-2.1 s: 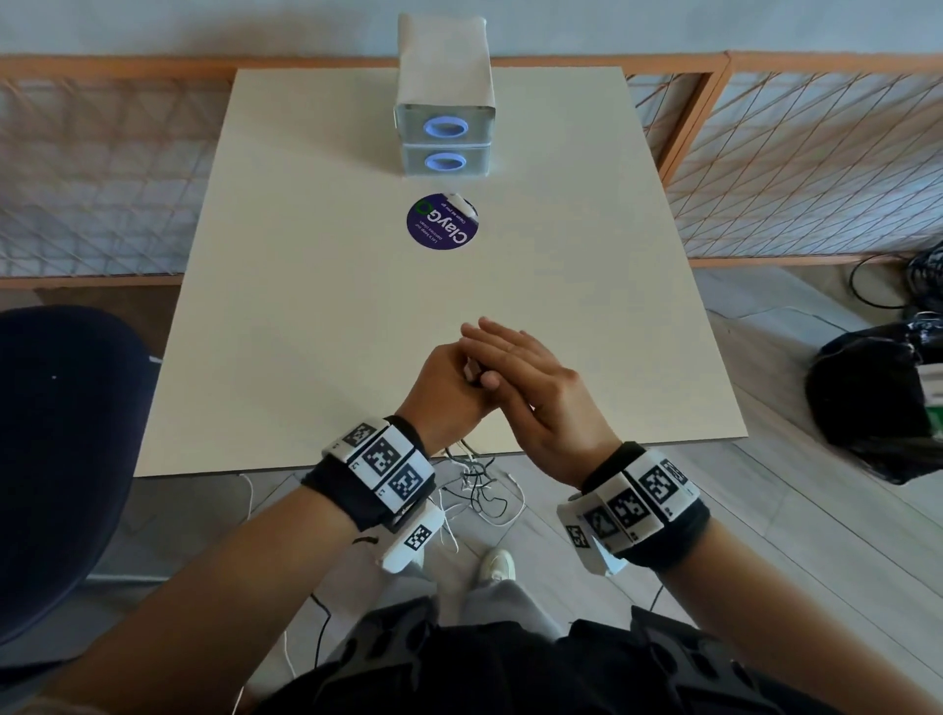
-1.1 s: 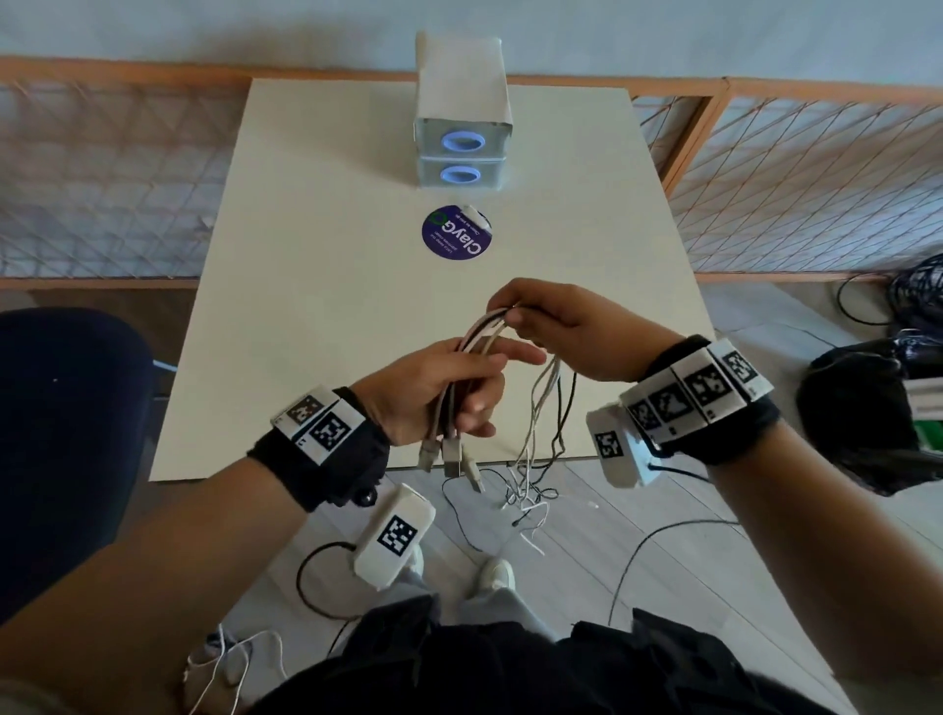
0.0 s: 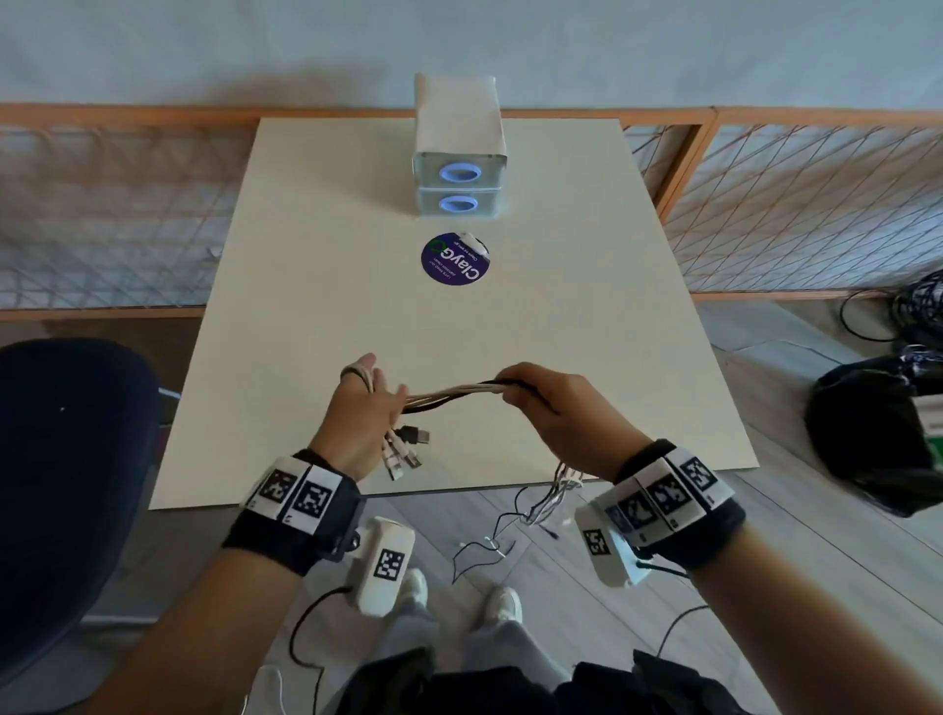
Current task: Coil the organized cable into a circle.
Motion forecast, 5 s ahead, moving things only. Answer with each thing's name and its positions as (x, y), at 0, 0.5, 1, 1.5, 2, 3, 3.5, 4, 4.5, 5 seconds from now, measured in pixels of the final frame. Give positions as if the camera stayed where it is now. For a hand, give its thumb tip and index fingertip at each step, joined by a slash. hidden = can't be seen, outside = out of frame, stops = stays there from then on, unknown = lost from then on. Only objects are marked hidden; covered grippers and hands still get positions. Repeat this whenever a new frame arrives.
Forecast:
bundle of black and white cables: (449, 394) (469, 438) (454, 471) (489, 400) (497, 349) (434, 434) (458, 468) (426, 432) (457, 480) (385, 410)
left hand: (394, 398)/(382, 361) (435, 474)/(473, 390) (473, 382)/(507, 442) (474, 442)/(485, 422) (502, 355)/(469, 381) (367, 413)/(373, 449) (502, 437)/(531, 453) (430, 417)/(420, 337) (490, 526)/(509, 513) (403, 387)/(400, 318)
right hand: (508, 387)/(494, 385) (509, 407)/(492, 407) (494, 441)/(492, 444) (491, 461)/(489, 473) (525, 498)/(519, 510) (547, 452)/(541, 451) (481, 409)/(465, 392) (475, 478)/(464, 460) (464, 438)/(463, 417) (472, 447)/(461, 453)

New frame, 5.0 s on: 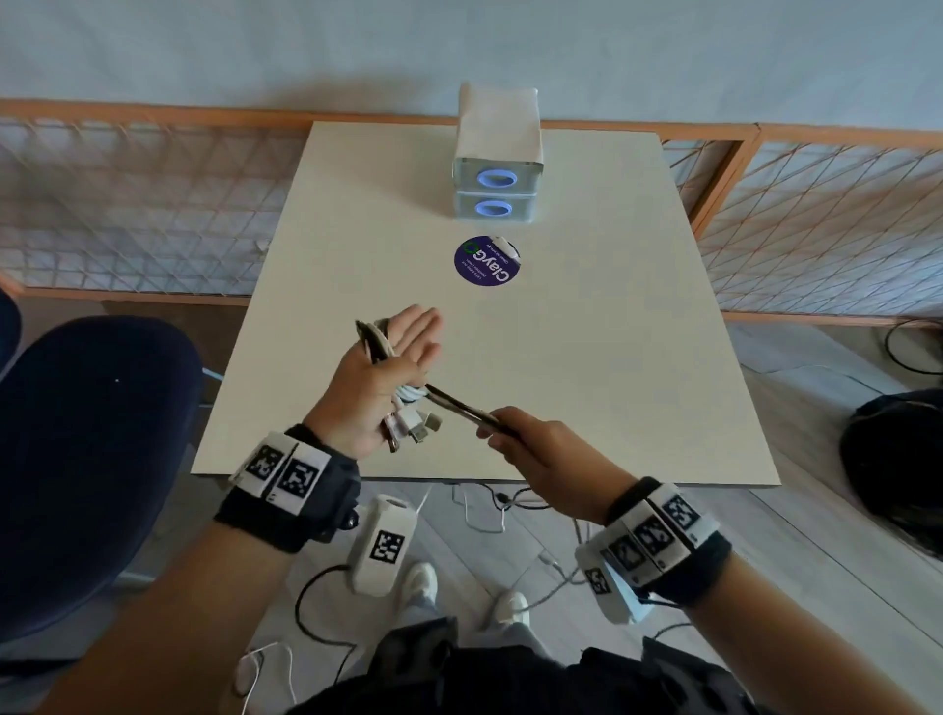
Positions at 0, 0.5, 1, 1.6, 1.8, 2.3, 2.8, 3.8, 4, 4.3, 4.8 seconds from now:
bundle of black and white cables: (413, 391) (461, 482) (434, 396) (464, 466) (481, 471) (409, 402) (470, 469) (484, 421) (500, 398) (519, 404) (445, 377)
left hand: (431, 369)/(432, 307) (518, 493)/(535, 510) (453, 371)/(466, 314) (465, 382)/(527, 485) (506, 412)/(531, 472) (403, 338)/(418, 346) (439, 373)/(513, 470) (518, 415)/(503, 435) (519, 390)/(510, 392) (507, 367)/(502, 302) (422, 337)/(400, 321)
right hand: (491, 432)/(481, 438) (461, 395)/(456, 401) (467, 443)/(463, 442) (468, 394)/(477, 393) (459, 361)/(477, 393) (492, 463)/(474, 459) (474, 414)/(455, 407) (489, 349)/(474, 390) (496, 334)/(486, 361) (500, 327)/(494, 339) (483, 462)/(474, 440)

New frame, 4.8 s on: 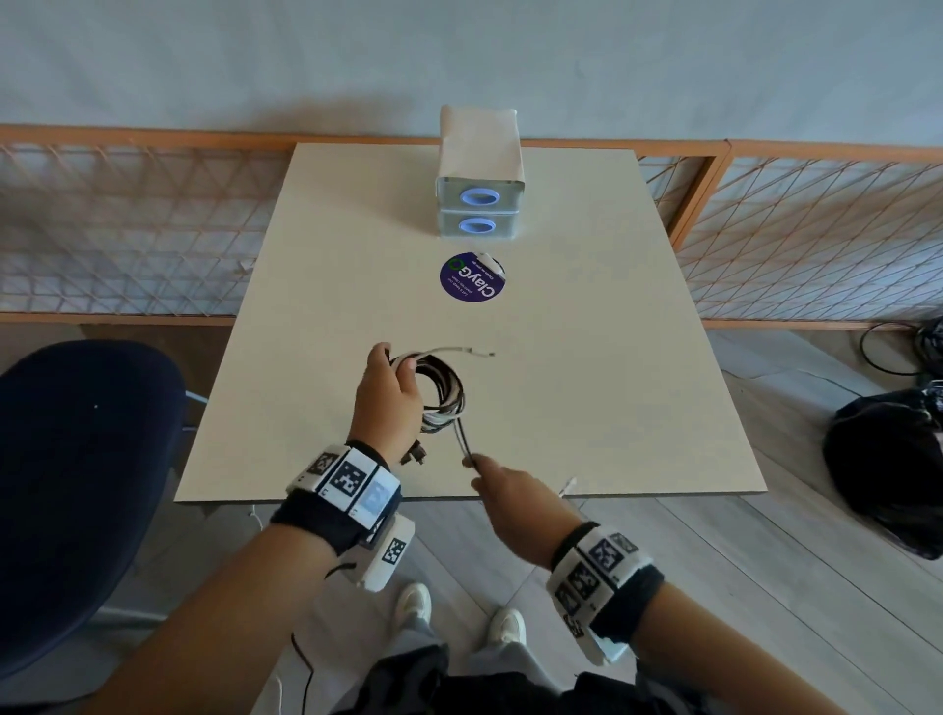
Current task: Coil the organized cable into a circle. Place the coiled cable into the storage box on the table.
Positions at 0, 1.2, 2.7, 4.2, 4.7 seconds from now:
bundle of black and white cables: (433, 395) (484, 446) (471, 446) (478, 288) (408, 258)
left hand: (409, 357)/(387, 341) (466, 400)/(490, 396) (460, 402)/(464, 403) (483, 293)/(464, 286) (406, 263)/(404, 259)
right hand: (474, 479)/(464, 458) (489, 399)/(471, 406) (456, 437)/(494, 370) (482, 288)/(480, 299) (468, 237)/(464, 243)

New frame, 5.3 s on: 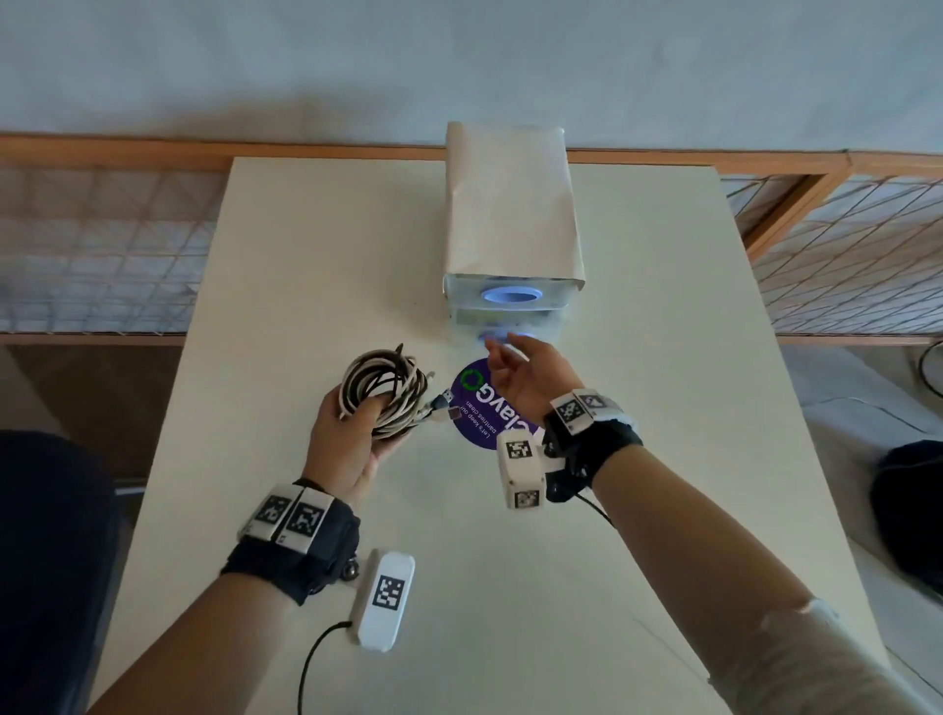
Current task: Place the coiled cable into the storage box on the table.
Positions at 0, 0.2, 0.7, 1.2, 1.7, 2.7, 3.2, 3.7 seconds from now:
bundle of black and white cables: (386, 392) (397, 377) (523, 355) (495, 378) (499, 365) (499, 331) (529, 322) (529, 322)
clear plastic drawer with blue handle: (504, 326) (510, 383) (509, 377) (509, 377) (509, 377) (502, 342) (516, 341) (521, 338)
left hand: (386, 399)/(379, 380) (396, 383)/(387, 362) (528, 365)/(505, 363) (489, 416)/(491, 408) (488, 388)/(477, 355) (490, 405)/(487, 372) (501, 354)/(518, 319) (464, 333)/(492, 268)
right hand: (504, 341)/(488, 342) (517, 463)/(508, 465) (537, 366)/(544, 364) (521, 367)/(535, 344) (507, 403)/(500, 354) (488, 373)/(508, 304) (514, 413)/(513, 348) (520, 386)/(507, 348)

